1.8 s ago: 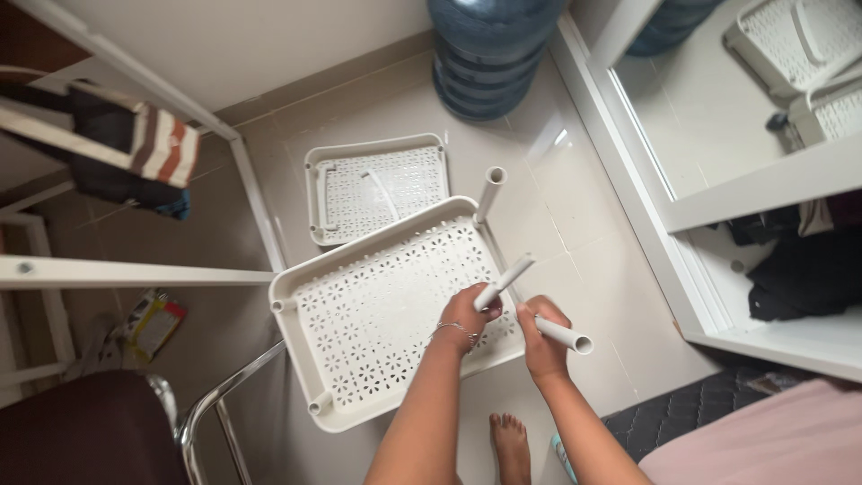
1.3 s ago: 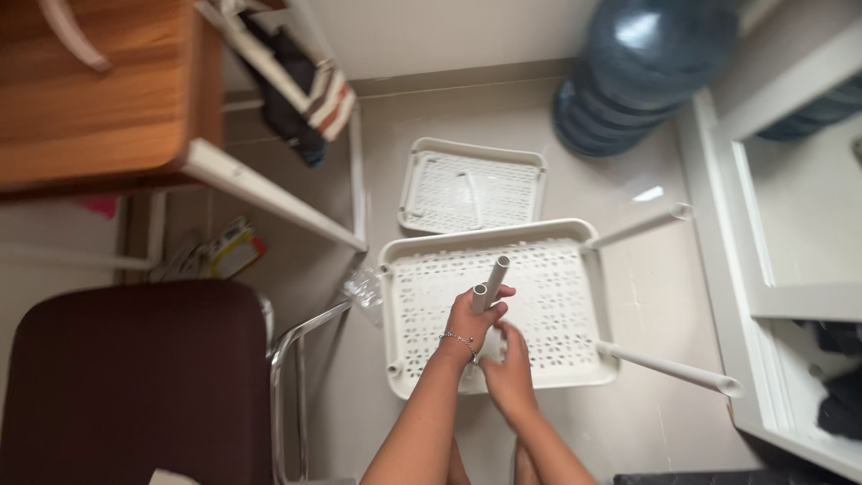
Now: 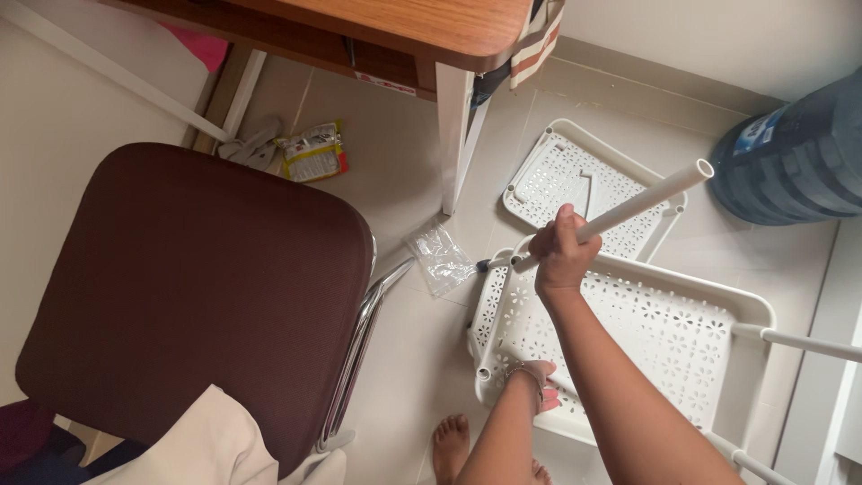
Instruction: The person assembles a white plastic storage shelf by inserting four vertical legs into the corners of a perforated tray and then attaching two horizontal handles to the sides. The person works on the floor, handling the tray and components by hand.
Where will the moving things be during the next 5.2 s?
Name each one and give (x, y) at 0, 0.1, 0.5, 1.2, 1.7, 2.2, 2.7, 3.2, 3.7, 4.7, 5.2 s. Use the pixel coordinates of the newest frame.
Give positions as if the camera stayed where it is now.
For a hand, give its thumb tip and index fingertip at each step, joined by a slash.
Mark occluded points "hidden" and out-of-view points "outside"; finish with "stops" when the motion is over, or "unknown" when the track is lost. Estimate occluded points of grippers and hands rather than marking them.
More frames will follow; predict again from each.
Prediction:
white plastic tube leg: (613, 217) (608, 215) (585, 229) (537, 263) (539, 257) (537, 247) (534, 251) (520, 254) stops
white plastic tube leg: (545, 375) (545, 375) (569, 373) (569, 373) (569, 373) (569, 373) (569, 373) (568, 402) (574, 412) (526, 404) (526, 419)
left hand: (554, 367)/(551, 369) (554, 366)/(551, 373) (535, 338)/(527, 349) (496, 254)/(505, 264) (507, 286)/(505, 280) (515, 276)/(506, 279) (499, 290)/(500, 269) (481, 336)/(481, 309) (491, 380)/(495, 353) (503, 331)/(502, 318) (492, 352)/(490, 344)
right hand: (570, 203)/(556, 238) (564, 203)/(554, 237) (535, 222)/(531, 248) (500, 247)/(506, 263) (501, 258)/(518, 268) (507, 236)/(508, 246) (500, 234)/(511, 250) (553, 379)/(563, 348) (539, 381)/(537, 368) (494, 332)/(502, 358) (493, 345)/(497, 370)

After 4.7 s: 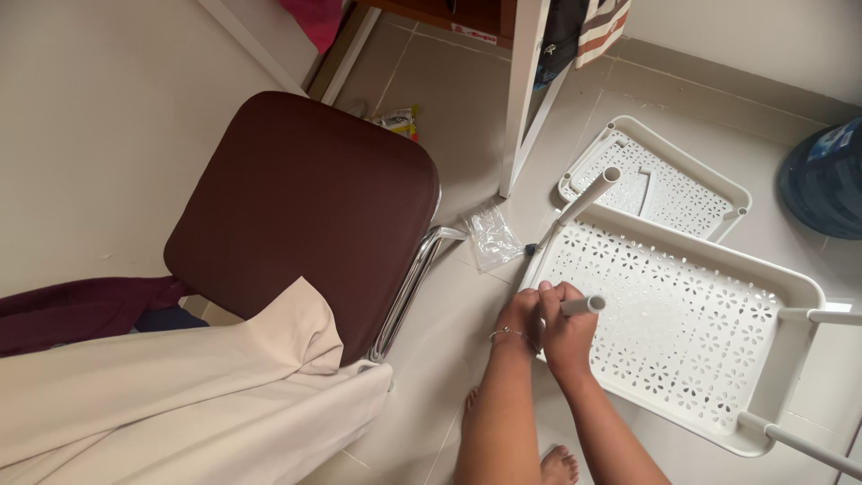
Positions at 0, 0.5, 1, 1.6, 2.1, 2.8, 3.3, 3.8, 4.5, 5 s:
white plastic tube leg: (571, 307) (572, 315) (545, 332) (539, 334) (564, 324) (565, 333) (562, 338) (557, 326) (549, 355) (543, 358)
left hand: (551, 300)/(551, 290) (538, 318)/(536, 311) (530, 325)/(529, 322) (518, 327)/(517, 328) (512, 332)/(513, 321) (514, 336)/(514, 313) (527, 316)/(529, 326) (517, 310)/(515, 318) (508, 319)/(514, 318) (503, 316)/(512, 320)
right hand: (545, 286)/(548, 312) (542, 296)/(543, 321) (515, 309)/(519, 332) (504, 318)/(517, 341) (526, 312)/(528, 335) (524, 314)/(531, 334) (519, 318)/(528, 336) (517, 311)/(523, 331) (507, 346)/(523, 351) (506, 345)/(526, 349)

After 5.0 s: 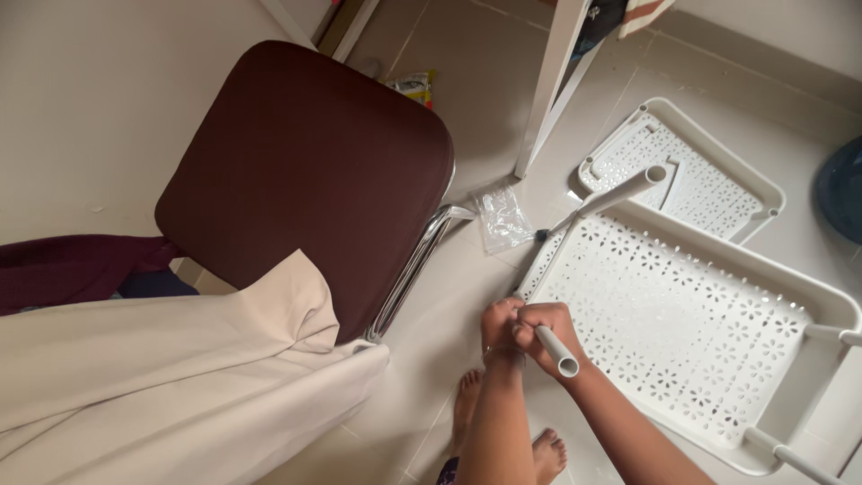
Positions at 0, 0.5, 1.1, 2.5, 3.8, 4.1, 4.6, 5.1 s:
white perforated shelf unit: (684, 330) (673, 326) (641, 279) (626, 374) (653, 336) (645, 338) (649, 361) (657, 373)
white plastic tube leg: (551, 346) (555, 345) (543, 324) (558, 370) (524, 379) (517, 364) (517, 371) (561, 310)
left hand: (514, 299)/(523, 304) (531, 332)/(517, 325) (538, 309)/(551, 313) (516, 316)/(525, 314) (516, 292)/(517, 299) (507, 308)/(512, 318) (499, 311)/(510, 320) (516, 300)/(529, 313)
right hand: (516, 330)/(537, 336) (595, 268)/(582, 272) (524, 330)/(533, 332) (521, 347)/(508, 350) (508, 332)/(505, 345) (503, 332)/(501, 342) (508, 334)/(500, 341) (604, 290)/(602, 275)

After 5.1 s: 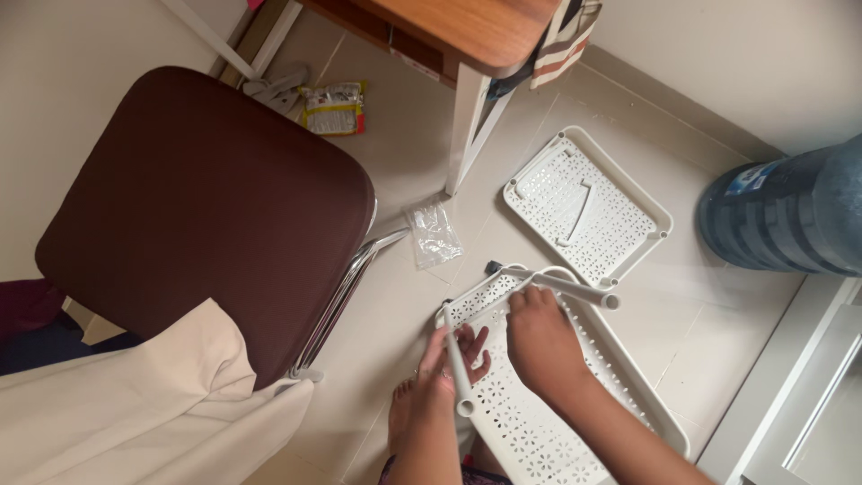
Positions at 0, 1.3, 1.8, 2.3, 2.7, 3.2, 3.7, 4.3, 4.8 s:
white perforated shelf unit: (566, 384) (555, 388) (561, 377) (561, 388) (561, 381) (555, 328) (552, 312) (548, 309) (534, 313)
white plastic tube leg: outside outside outside outside outside outside (634, 449) (602, 451) (599, 484)
white plastic tube leg: (572, 288) (578, 299) (587, 278) (699, 281) stops
left hand: (447, 319)/(459, 332) (511, 279)/(531, 284) (520, 291)/(545, 289) (511, 328)/(513, 333) (522, 337)/(510, 335) (533, 344)/(520, 340) (600, 413)/(599, 428) (606, 426)/(603, 445) (575, 432)/(571, 449)
right hand: (516, 325)/(516, 308) (524, 298)/(537, 296) (519, 287)/(527, 284) (563, 463)/outside (586, 481)/outside (605, 440)/(622, 427) (657, 471)/(670, 453) (603, 430)/(619, 431) (582, 445)/(593, 447)

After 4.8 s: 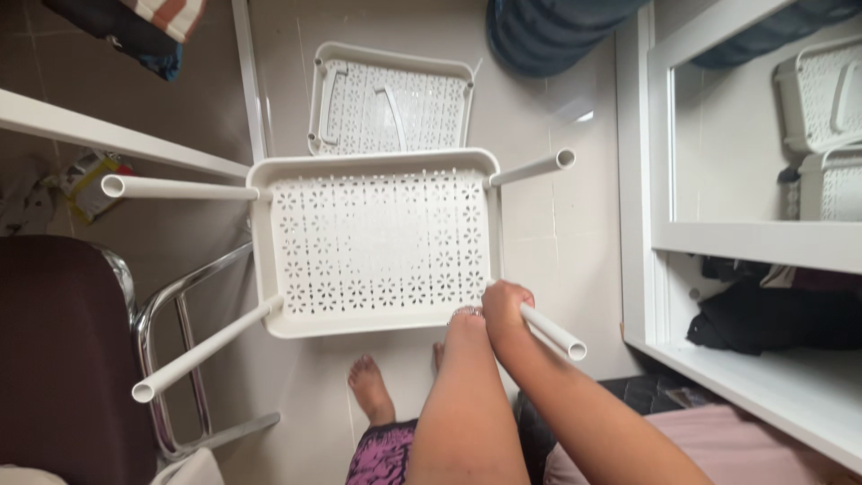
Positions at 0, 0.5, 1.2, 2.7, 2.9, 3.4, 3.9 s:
white perforated shelf unit: (374, 242) (379, 236) (369, 230) (368, 252) (366, 252) (358, 253) (383, 246)
white plastic tube leg: (532, 168) (532, 168) (524, 117) (523, 148) (525, 154) (546, 203) (546, 158)
white plastic tube leg: (544, 327) (544, 322) hidden (501, 241) stops
left hand: (474, 313)/(484, 327) (462, 303)/(471, 317) (456, 173)/(462, 191) (432, 127)/(449, 164) (439, 141)/(453, 185) (445, 173)/(459, 238) (451, 128)/(469, 194)
right hand: (498, 313)/(507, 308) (506, 323)/(510, 311) (497, 194)/(491, 163) (502, 196)/(502, 188) (499, 218)/(500, 205) (508, 248)/(509, 245) (522, 214)/(519, 206)

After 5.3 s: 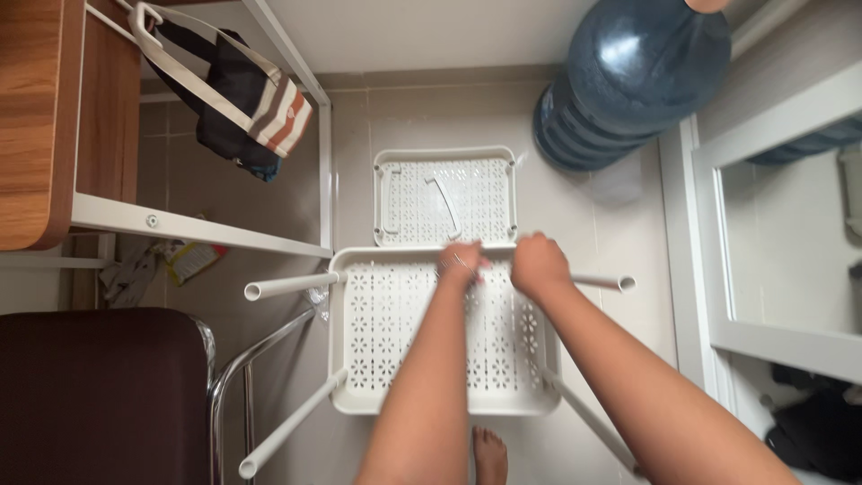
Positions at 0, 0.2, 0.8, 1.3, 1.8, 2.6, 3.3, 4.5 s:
white perforated tray with loose handles: (444, 197) (444, 197) (444, 197) (456, 178) (464, 200) (450, 158) (431, 176) (448, 269)
left hand: (484, 236)/(483, 254) (450, 198)/(444, 197) (400, 181)/(380, 187) (380, 176)/(367, 176) (395, 198)/(381, 194) (336, 164)/(331, 148) (257, 169)/(254, 157) (145, 282)/(186, 283)
right hand: (520, 261)/(522, 251) (490, 210)/(494, 206) (504, 190)/(515, 191) (533, 175)/(545, 175) (523, 190)/(534, 193) (553, 140)/(559, 133) (580, 156)/(600, 133) (690, 244)/(704, 214)

